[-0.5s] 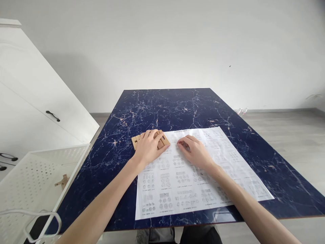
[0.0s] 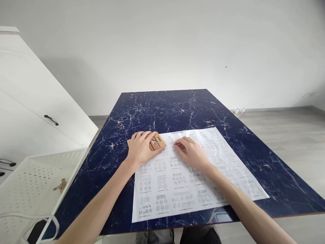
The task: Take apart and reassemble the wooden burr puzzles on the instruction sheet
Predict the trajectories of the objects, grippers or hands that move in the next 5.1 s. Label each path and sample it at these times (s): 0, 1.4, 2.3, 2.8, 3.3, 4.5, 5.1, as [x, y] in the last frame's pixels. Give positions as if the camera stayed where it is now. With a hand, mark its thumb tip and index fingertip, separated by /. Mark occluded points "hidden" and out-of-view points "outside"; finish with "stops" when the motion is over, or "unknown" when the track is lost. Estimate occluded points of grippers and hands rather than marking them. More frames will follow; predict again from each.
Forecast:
short notched wooden block: [129, 143] [129, 144] hidden hidden [130, 149] [131, 152] [130, 153]
short notched wooden block: hidden [132, 142] hidden hidden [134, 145] [136, 150] [135, 151]
left hand: [165, 148]/[156, 132] [164, 145]/[158, 133] [152, 151]/[145, 136] [151, 151]/[146, 137] [164, 153]/[161, 138] [143, 155]/[133, 139] [140, 157]/[130, 142]
right hand: [177, 146]/[175, 147] [177, 146]/[175, 147] [178, 146]/[175, 147] [179, 146]/[175, 147] [178, 146]/[175, 147] [178, 146]/[176, 147] [180, 153]/[175, 151]

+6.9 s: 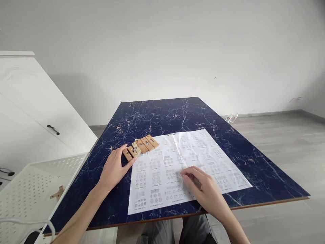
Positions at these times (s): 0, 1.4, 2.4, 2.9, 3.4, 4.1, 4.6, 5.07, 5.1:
left hand: [135, 157]/[127, 145] [135, 158]/[128, 146] [133, 161]/[126, 149] [133, 161]/[126, 149] [131, 163]/[124, 150] [134, 162]/[124, 149] [138, 159]/[132, 145] [145, 155]/[137, 138] [147, 154]/[141, 139]

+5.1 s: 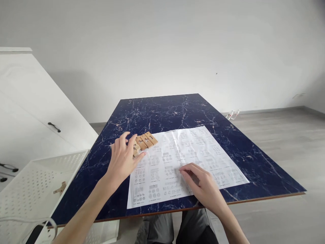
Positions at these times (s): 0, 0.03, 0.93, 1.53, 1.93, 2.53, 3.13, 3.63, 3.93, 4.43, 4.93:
flat wooden plank with closed slot: [151, 138] [151, 138] [160, 142] [171, 155] [171, 155] [171, 155] [171, 155] [172, 154] [175, 150] [176, 148] [177, 148]
flat wooden plank with side notch: [146, 140] [146, 140] [154, 141] [165, 154] [164, 158] [162, 156] [162, 156] [159, 154] [158, 152] [162, 161] [162, 161]
left hand: [144, 152]/[136, 136] [146, 151]/[140, 136] [170, 158]/[162, 140] [180, 178]/[176, 152] [173, 168]/[165, 143] [170, 166]/[161, 140] [169, 166]/[159, 139] [166, 161]/[156, 138] [166, 160]/[156, 139] [160, 153]/[153, 137] [154, 148]/[146, 135]
right hand: [183, 172]/[179, 175] [183, 171]/[179, 174] [183, 171]/[179, 174] [184, 171]/[179, 174] [183, 171]/[179, 174] [181, 166]/[178, 168] [172, 158]/[175, 159] [178, 150]/[179, 163] [182, 149]/[181, 161] stops

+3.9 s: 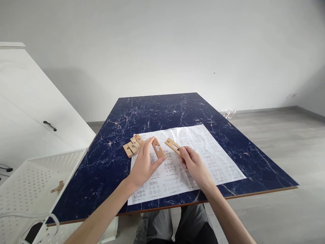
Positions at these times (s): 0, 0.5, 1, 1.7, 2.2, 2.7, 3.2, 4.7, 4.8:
flat wooden plank with closed slot: [174, 147] [176, 145] [176, 145] [176, 146] [176, 148] [182, 148] [182, 152] [147, 136] [147, 135]
flat wooden plank with side notch: [158, 149] [162, 157] [162, 157] [162, 157] [162, 157] [162, 157] [162, 157] [162, 157] [160, 156]
flat wooden plank with side notch: [139, 140] [142, 141] [144, 142] [148, 140] [161, 152] [171, 154] [173, 162] [148, 135] [148, 133]
left hand: [165, 157]/[155, 137] [159, 150]/[152, 135] [153, 146]/[145, 133] [145, 135]/[153, 137] [159, 148]/[163, 147] [165, 151]/[168, 152] [175, 158]/[176, 162] [149, 139]/[150, 147] [148, 138]/[149, 146]
right hand: [181, 147]/[180, 158] [182, 148]/[180, 156] [182, 148]/[179, 157] [182, 149]/[179, 156] [179, 156]/[174, 150] [185, 164]/[183, 145] [188, 166]/[185, 150] [171, 158]/[171, 156] [165, 158]/[168, 156]

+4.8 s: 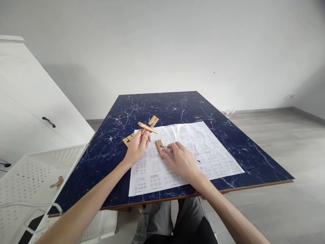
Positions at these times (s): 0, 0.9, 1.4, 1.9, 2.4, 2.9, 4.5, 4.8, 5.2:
flat wooden plank with closed slot: [148, 128] [159, 142] [167, 160] [168, 150] [172, 151] [172, 154] [178, 164] [183, 149] [203, 124]
flat wooden plank with side notch: [161, 148] [168, 130] [156, 135] [159, 146] [163, 150] [165, 155] [173, 168] [177, 152] [203, 122]
flat wooden plank with side notch: [149, 126] [163, 140] [171, 154] [174, 155] [176, 157] [177, 157] [181, 167] [185, 151] [205, 125]
left hand: [149, 132]/[150, 140] [156, 140]/[155, 152] [162, 153]/[161, 161] [162, 156]/[161, 162] [163, 158]/[160, 163] [163, 159]/[162, 163] [167, 165]/[170, 171] [161, 147]/[168, 148] [150, 140]/[153, 141]
right hand: [165, 152]/[168, 150] [181, 124]/[182, 136] [161, 125]/[159, 133] [161, 135]/[160, 141] [162, 139]/[162, 143] [163, 142]/[163, 146] [172, 152]/[174, 160] [180, 139]/[178, 147] [209, 120]/[210, 124]

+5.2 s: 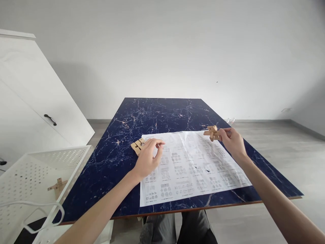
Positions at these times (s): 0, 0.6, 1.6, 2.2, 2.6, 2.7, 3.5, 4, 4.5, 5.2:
short notched wooden block: [136, 148] [136, 149] [164, 144] [165, 147] [162, 139] [163, 138] [164, 133] [170, 140] [171, 140] [168, 146]
short notched wooden block: [140, 144] [141, 147] [172, 139] [170, 140] [172, 136] stops
short notched wooden block: [143, 141] [145, 145] [173, 141] [174, 144] [177, 142] [179, 139] [187, 130] [183, 133] [178, 132] [173, 137]
left hand: [162, 147]/[165, 147] [145, 154]/[133, 138] [174, 150]/[169, 136] [174, 159]/[167, 142] [168, 149]/[165, 137] [169, 146]/[165, 135] [166, 136]/[169, 138] [170, 140]/[165, 150] [168, 136]/[170, 146] [169, 136]/[175, 145]
right hand: [219, 129]/[220, 134] [196, 139]/[197, 136] [180, 138]/[178, 140] [174, 153]/[173, 140] [175, 150]/[175, 139] [175, 147]/[177, 137] [188, 128]/[186, 137] [187, 128]/[180, 135] [184, 131]/[176, 134] [180, 137]/[174, 139]

